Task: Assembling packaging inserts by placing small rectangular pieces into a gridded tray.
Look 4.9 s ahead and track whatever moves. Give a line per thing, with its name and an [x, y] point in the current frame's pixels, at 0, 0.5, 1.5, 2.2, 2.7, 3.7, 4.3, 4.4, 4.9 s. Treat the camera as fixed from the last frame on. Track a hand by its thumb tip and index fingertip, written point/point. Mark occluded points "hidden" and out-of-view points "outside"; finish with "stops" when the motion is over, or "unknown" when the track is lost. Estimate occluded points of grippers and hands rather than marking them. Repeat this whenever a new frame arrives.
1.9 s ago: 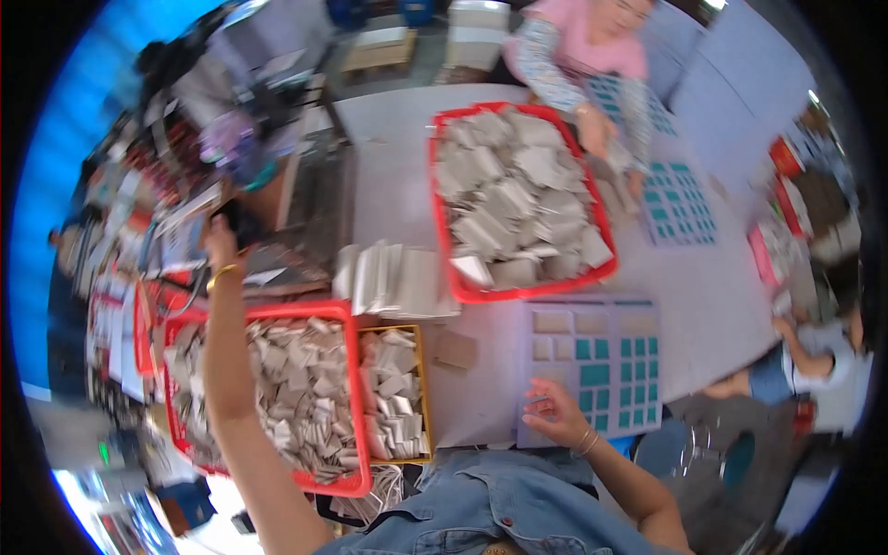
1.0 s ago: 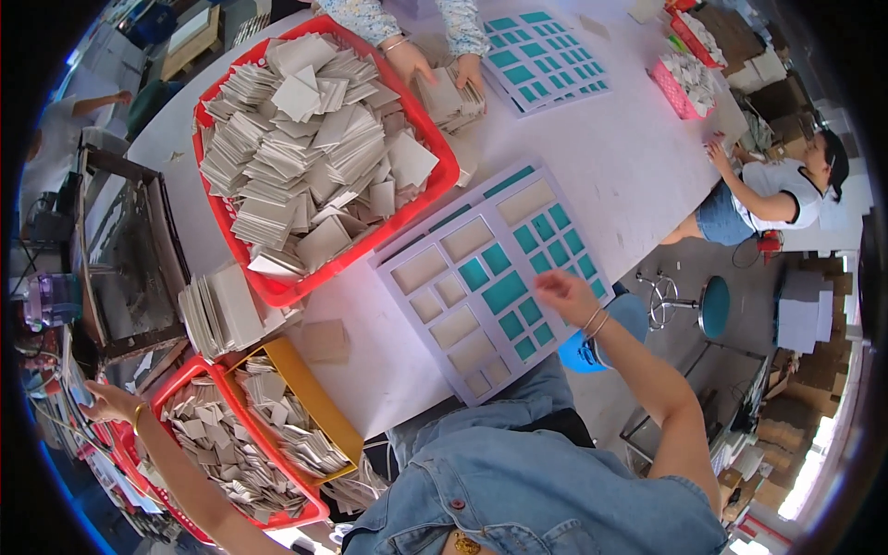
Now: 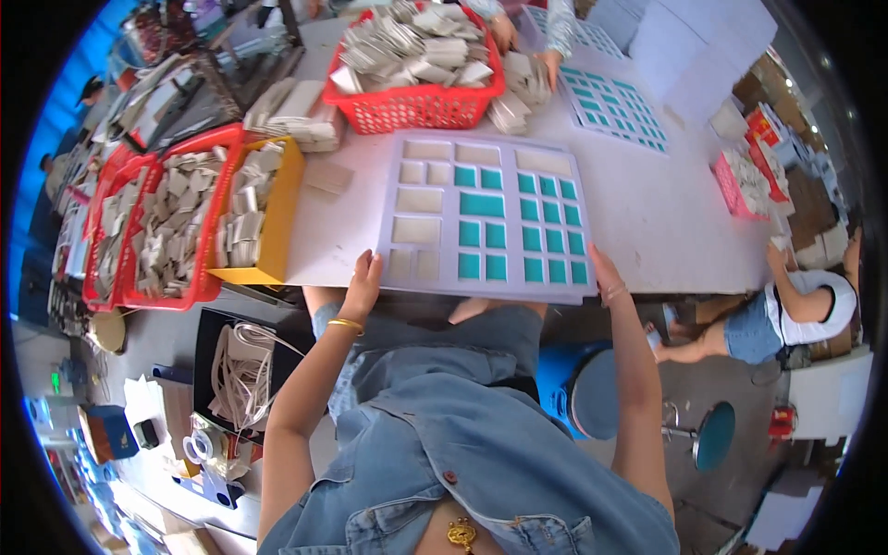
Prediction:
lavender gridded tray partly filled with cards: [488, 215] [449, 231] [614, 282] [667, 263] stops
stack of lavender and teal gridded trays: [610, 107] [610, 107] [610, 107] [610, 107] [610, 103] [627, 157] [508, 218] [481, 226] [445, 223]
left hand: [375, 257]/[368, 250] [342, 288]/[330, 270] [333, 287]/[337, 280] [343, 257]/[344, 254] [327, 264]/[328, 261] [621, 169]/[606, 169] [386, 244]/[398, 214] [356, 254]/[367, 224] [324, 239]/[318, 226]
right hand: [590, 241]/[574, 249] [555, 291]/[571, 278] [712, 322]/[703, 311] [622, 155]/[616, 164] [604, 137]/[592, 141] [647, 216]/[632, 212] [658, 254]/[627, 244] [644, 244]/[612, 237] [589, 236]/[580, 237]

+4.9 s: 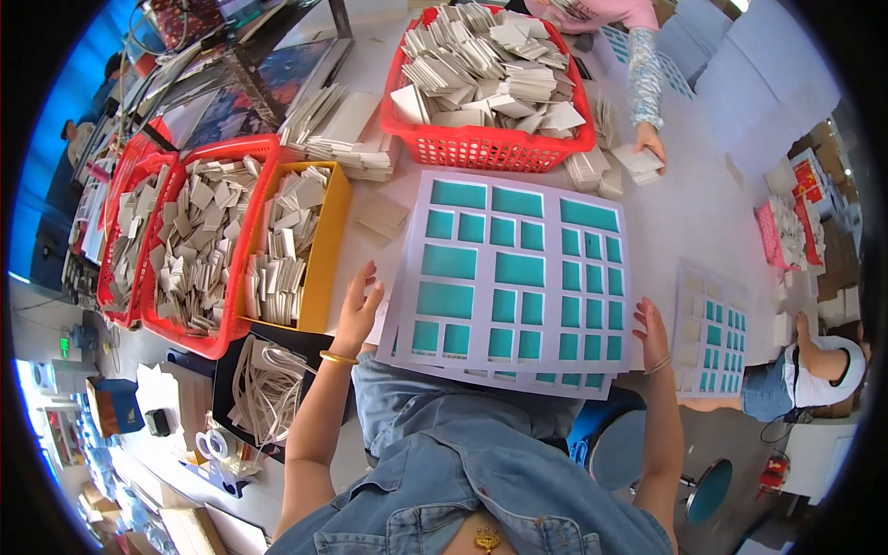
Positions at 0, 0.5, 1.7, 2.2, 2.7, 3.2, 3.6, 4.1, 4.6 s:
long grey cardboard piece: hidden hidden hidden hidden hidden [353, 116] [344, 114] [608, 221] [592, 227]
left hand: [380, 284]/[372, 263] [409, 317]/[398, 295] [383, 310]/[373, 284] [365, 325]/[354, 300] [295, 245]/[291, 244] [308, 222]/[302, 224] [331, 178]/[326, 174] [391, 228]/[386, 220] [402, 272]/[401, 256]
right hand: [650, 305]/[638, 300] [634, 328]/[614, 321] [428, 226]/[427, 207] [393, 250]/[387, 227] [387, 188]/[388, 182] [354, 138]/[356, 119] [362, 104]/[364, 101] [639, 226]/[638, 228] [618, 235]/[621, 233]

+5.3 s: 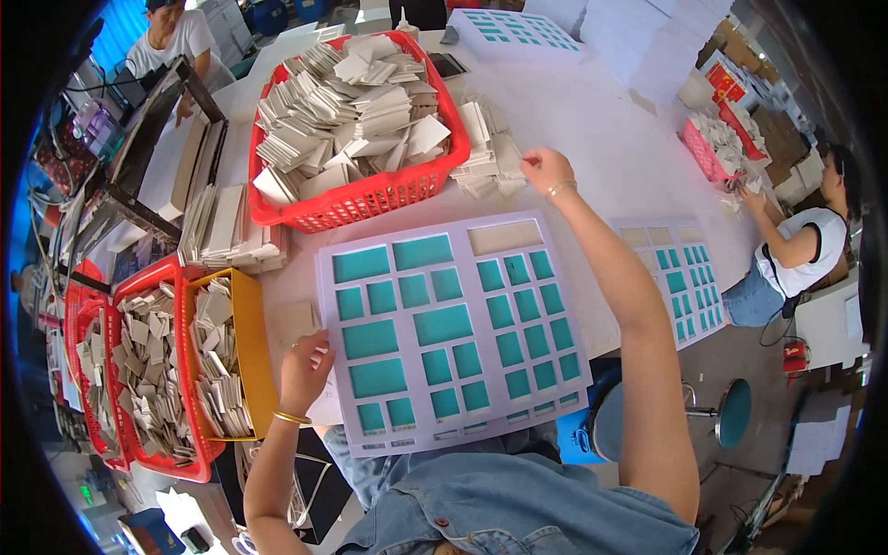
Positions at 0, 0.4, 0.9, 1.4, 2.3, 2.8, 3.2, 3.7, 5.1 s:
rectangular grey cardboard piece: hidden hidden [478, 110] [377, 316] [360, 263] [366, 262] [378, 262] [368, 262] [355, 267]
rectangular grey cardboard piece: hidden hidden [478, 111] [388, 323] [426, 252] [429, 249] [437, 247] [427, 249] hidden
left hand: [331, 354]/[326, 336] [318, 370]/[310, 350] [317, 366]/[312, 349] [375, 308]/[361, 291] [341, 262]/[333, 252] [343, 262]/[339, 256] [356, 258]/[350, 248] [347, 268]/[343, 255] [290, 331]/[289, 304]
right hand: [519, 168]/[522, 166] [481, 122]/[497, 123] [477, 124]/[490, 122] [409, 328]/[427, 320] [444, 234]/[439, 234] [450, 229]/[449, 231] [457, 228]/[454, 227] [450, 231]/[447, 229] [400, 251]/[389, 241]

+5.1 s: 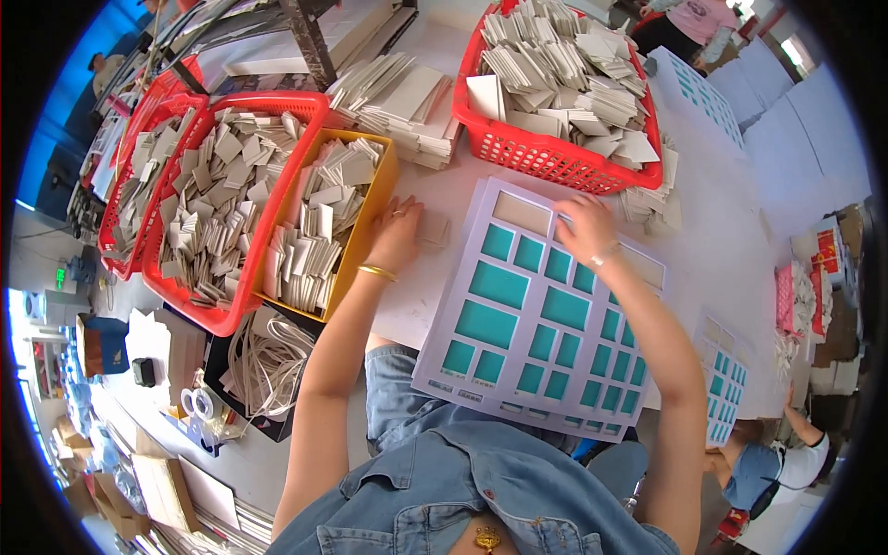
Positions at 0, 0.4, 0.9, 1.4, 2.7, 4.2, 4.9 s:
rectangular grey cardboard piece: [431, 228] [430, 232] [431, 219] [511, 272] [498, 281] [496, 282] hidden
rectangular grey cardboard piece: hidden hidden [426, 237] [429, 222] [486, 322] stops
left hand: [403, 230]/[418, 205] [411, 246]/[418, 226] [419, 245]/[409, 208] [416, 238]/[416, 215] [462, 338]/[482, 315] [495, 363]/[508, 337] [267, 183]/[267, 178]
right hand: [559, 224]/[555, 209] [444, 236]/[437, 214] [452, 230]/[443, 207] [533, 294]/[528, 270] [530, 296]/[525, 284] [513, 306]/[503, 297] [343, 204]/[352, 196]

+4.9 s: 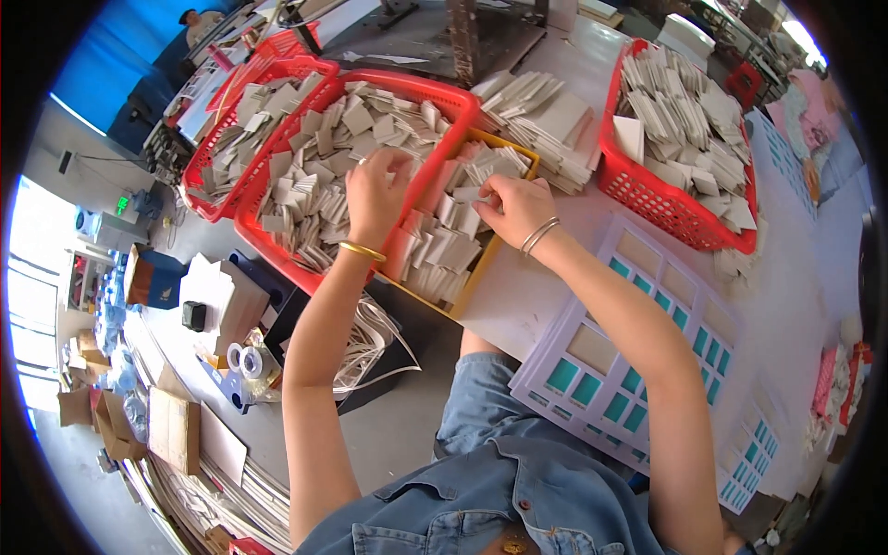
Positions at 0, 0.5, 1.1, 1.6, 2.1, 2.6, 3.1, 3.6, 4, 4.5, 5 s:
small grey cardboard piece: hidden [378, 175] [360, 142] [424, 165] [659, 274] [633, 291] [622, 289] [636, 292] stops
small grey cardboard piece: hidden hidden hidden [360, 186] [534, 201] [608, 275] [602, 274] [613, 275] stops
small grey cardboard piece: hidden hidden hidden hidden hidden hidden hidden [384, 178] [377, 158] [351, 144] [402, 172]
small grey cardboard piece: hidden hidden hidden hidden hidden hidden hidden hidden hidden [387, 175] [467, 143]
left hand: [405, 165]/[405, 160] [376, 200]/[372, 175] [371, 156]/[354, 127] [354, 182]/[356, 172] [518, 186]/[522, 177] [606, 261]/[610, 259] [588, 276]/[600, 273] [384, 188]/[390, 170] [382, 167]/[377, 156] [354, 146]/[352, 132] [395, 157]/[402, 148]
right hand: [480, 206]/[490, 201] [394, 178]/[395, 172] [360, 139]/[372, 152] [423, 153]/[427, 149] [667, 275]/[671, 266] [637, 288]/[638, 281] [628, 295]/[626, 289] [585, 234]/[584, 225] [477, 187]/[479, 188] [407, 183]/[404, 176] [482, 135]/[481, 126]

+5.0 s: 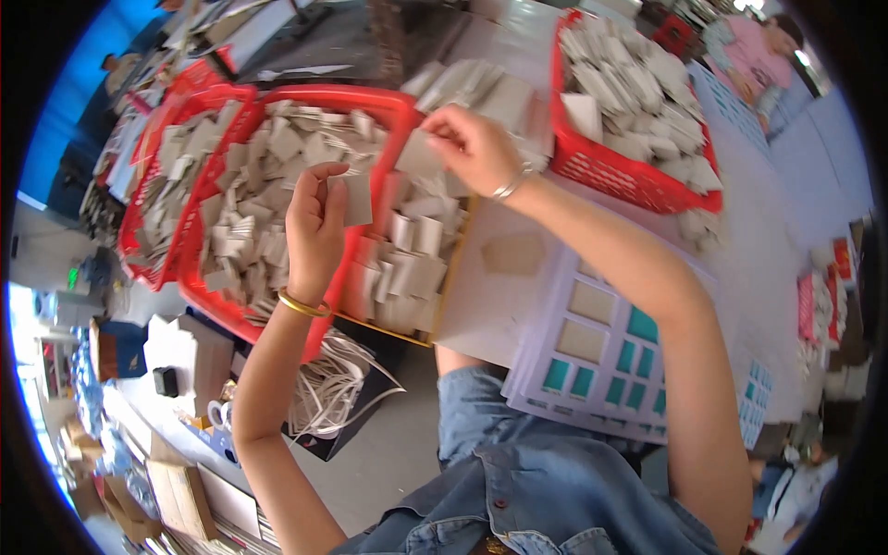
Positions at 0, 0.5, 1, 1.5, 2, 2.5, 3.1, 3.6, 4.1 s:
small grey cardboard piece: [351, 198] [624, 274] [630, 280] [632, 284] [640, 284] stops
small grey cardboard piece: [422, 154] [658, 285] [654, 290] [651, 292] [654, 292] [657, 294] stops
small grey cardboard piece: hidden hidden hidden hidden hidden hidden [417, 206] [593, 293] [575, 382]
small grey cardboard piece: hidden hidden hidden hidden hidden hidden [402, 211] [411, 194] [545, 376]
left hand: [339, 182]/[346, 169] [623, 260]/[622, 254] [627, 266]/[629, 264] [612, 282]/[623, 283] [532, 288]/[551, 284] [389, 280]/[388, 274] [408, 221]/[395, 204] [406, 197]/[405, 191] [540, 369]/[542, 360]
right hand: [431, 138]/[429, 128] [661, 277]/[661, 272] [654, 281]/[652, 276] [647, 296]/[648, 291] [653, 292]/[654, 294] [605, 256]/[608, 256] [424, 217]/[439, 208] [602, 285]/[607, 276] [587, 376]/[588, 370]

